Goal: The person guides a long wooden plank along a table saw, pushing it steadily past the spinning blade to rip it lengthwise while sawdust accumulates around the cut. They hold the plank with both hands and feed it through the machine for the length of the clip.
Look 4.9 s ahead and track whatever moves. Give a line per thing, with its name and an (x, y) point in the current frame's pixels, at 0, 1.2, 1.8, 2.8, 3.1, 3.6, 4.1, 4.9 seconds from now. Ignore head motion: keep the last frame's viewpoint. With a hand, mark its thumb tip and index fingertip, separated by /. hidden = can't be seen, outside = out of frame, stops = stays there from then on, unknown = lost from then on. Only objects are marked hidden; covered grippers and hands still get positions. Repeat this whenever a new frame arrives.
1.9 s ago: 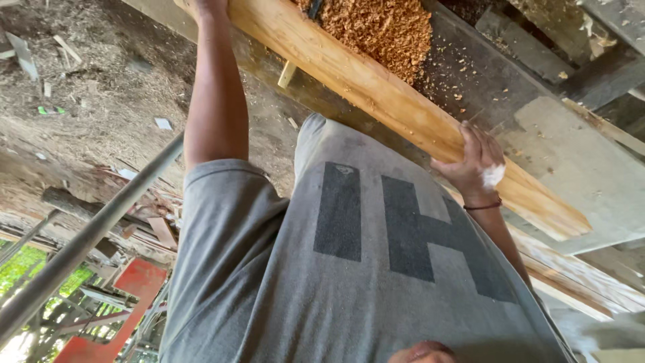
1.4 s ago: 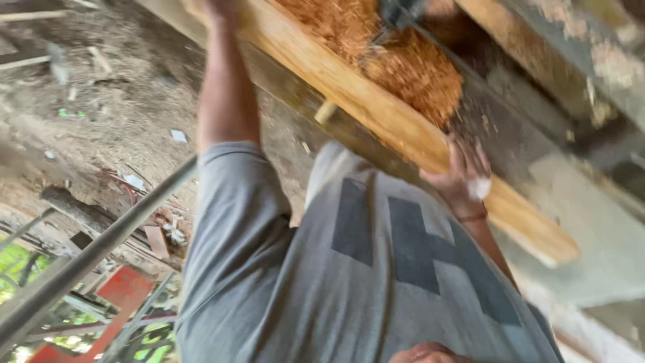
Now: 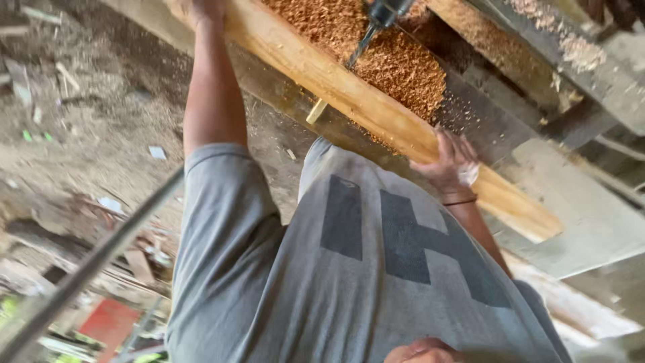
long wooden plank: (328, 81) (305, 100) (301, 94) (298, 93) (298, 92) (299, 90) (303, 90) (292, 104)
left hand: outside (238, 28)/(225, 27) (240, 26)/(227, 28) (242, 26)/(228, 27) (243, 28)/(227, 30) (243, 25)/(226, 28) (239, 23)/(221, 26) (233, 40)/(218, 41)
right hand: (414, 159)/(440, 130) (423, 185)/(435, 184) (430, 181)/(439, 181) (431, 186)/(442, 184) (430, 185)/(442, 182) (437, 183)/(449, 179) (442, 188)/(452, 179) (416, 192)/(429, 189)

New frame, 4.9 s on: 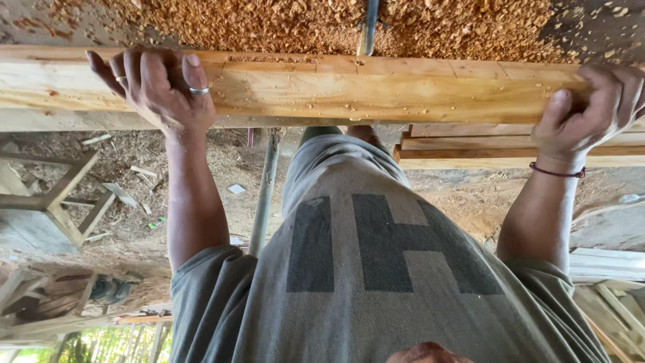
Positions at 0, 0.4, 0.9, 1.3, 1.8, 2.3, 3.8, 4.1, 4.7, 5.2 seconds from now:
long wooden plank: (307, 86) (306, 84) (308, 80) (307, 78) (305, 65) (308, 64) (303, 78) (300, 75) (301, 60) (299, 85)
left hand: (187, 57)/(177, 71) (184, 54)/(175, 66) (179, 53)/(172, 65) (178, 49)/(169, 64) (172, 34)/(165, 49) (171, 37)/(162, 48) (167, 52)/(158, 61) (165, 49)/(156, 58) (153, 31)/(148, 47) (160, 57)/(154, 63)
right hand: (562, 90)/(580, 71) (565, 91)/(582, 69) (571, 83)/(584, 68) (572, 82)/(587, 62) (587, 62)/(605, 41) (581, 65)/(597, 48) (560, 82)/(576, 66) (564, 82)/(580, 63) (583, 48)/(600, 33) (543, 88)/(559, 76)

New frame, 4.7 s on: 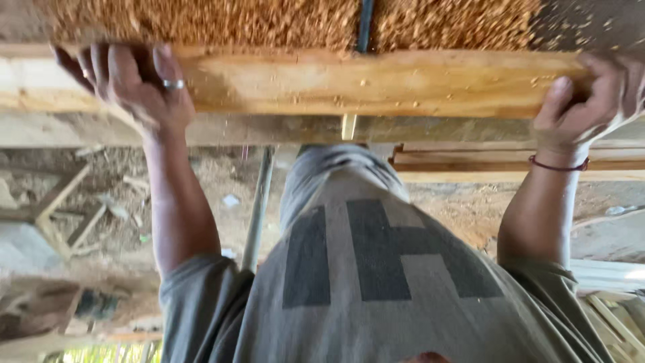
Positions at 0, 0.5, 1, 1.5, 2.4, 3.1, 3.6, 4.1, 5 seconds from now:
long wooden plank: (297, 82) (295, 104) (297, 102) (295, 101) (293, 82) (294, 106) (292, 103) (289, 102) (296, 86)
left hand: (153, 52)/(147, 65) (158, 76)/(152, 81) (159, 73)/(149, 82) (155, 75)/(148, 81) (145, 55)/(140, 62) (175, 78)/(174, 81) (172, 72)/(170, 77) (169, 69)/(165, 77) (160, 59)/(156, 65)
right hand: (565, 76)/(581, 62) (529, 111)/(544, 100) (531, 110)/(545, 97) (534, 108)/(547, 94) (559, 82)/(573, 64) (527, 114)/(535, 103) (525, 109)/(536, 97) (527, 106)/(539, 94) (541, 93)/(554, 77)

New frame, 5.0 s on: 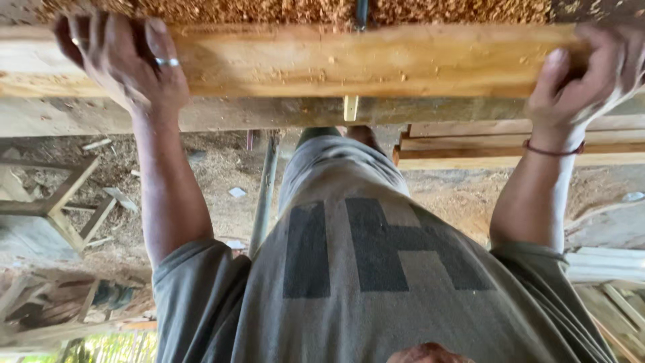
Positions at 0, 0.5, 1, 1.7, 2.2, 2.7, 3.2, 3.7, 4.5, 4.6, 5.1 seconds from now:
long wooden plank: (294, 61) (286, 83) (285, 81) (284, 75) (283, 60) (283, 54) (284, 83) (283, 82) (282, 75) (282, 75) (282, 59)
left hand: (153, 35)/(151, 44) (157, 54)/(155, 63) (156, 47)/(153, 62) (149, 41)/(147, 58) (139, 21)/(139, 34) unknown
right hand: (557, 59)/(571, 43) (531, 79)/(543, 70) (532, 76)/(543, 66) (535, 66)/(548, 58) (553, 47)/(567, 33) (549, 41)/(563, 24) (527, 79)/(540, 70) (525, 75)/(538, 64) (528, 70)/(541, 60) (528, 67)/(542, 55) (551, 39)/(563, 29)

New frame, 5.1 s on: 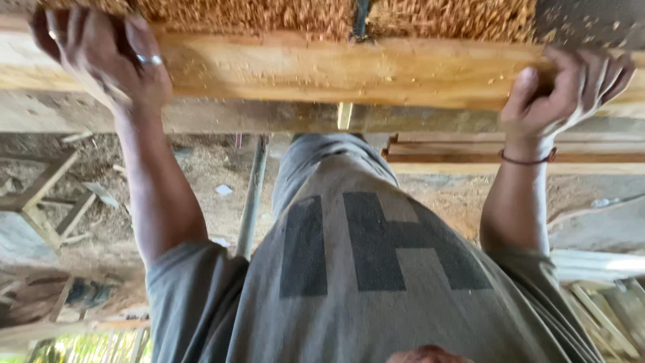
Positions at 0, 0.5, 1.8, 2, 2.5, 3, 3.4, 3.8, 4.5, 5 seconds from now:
long wooden plank: (282, 68) (280, 88) (274, 85) (273, 83) (277, 67) (286, 69) (279, 97) (270, 107) (265, 121) (264, 108)
left hand: (132, 26)/(132, 41) (144, 53)/(144, 54) (133, 49)/(127, 63) (133, 44)/(128, 60) (119, 27)/(119, 46) (122, 27)/(116, 7) (130, 61)/(134, 45) (135, 112)/(126, 80) (164, 130)/(148, 110) (150, 109)/(126, 78)
right hand: (532, 65)/(543, 55) (507, 95)/(518, 86) (503, 92)/(514, 84) (506, 88)/(516, 79) (518, 68)/(533, 56) (511, 81)/(530, 64) (459, 143)/(501, 98) (472, 137)/(513, 116) (490, 136)/(491, 130) (464, 133)/(494, 115)

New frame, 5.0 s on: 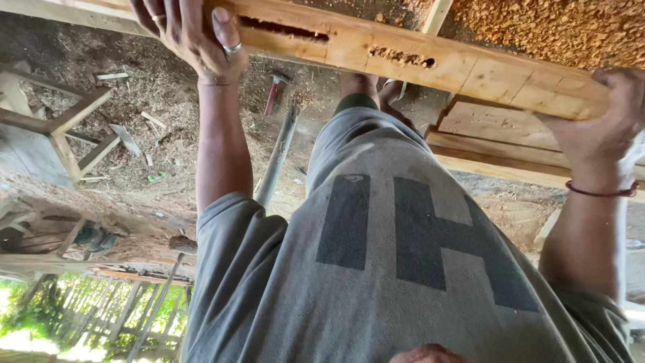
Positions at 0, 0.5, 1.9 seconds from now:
left hand: (211, 13)/outside (205, 18)/outside outside
right hand: (546, 113)/(594, 92) (548, 118)/(591, 93) (557, 114)/(611, 79)

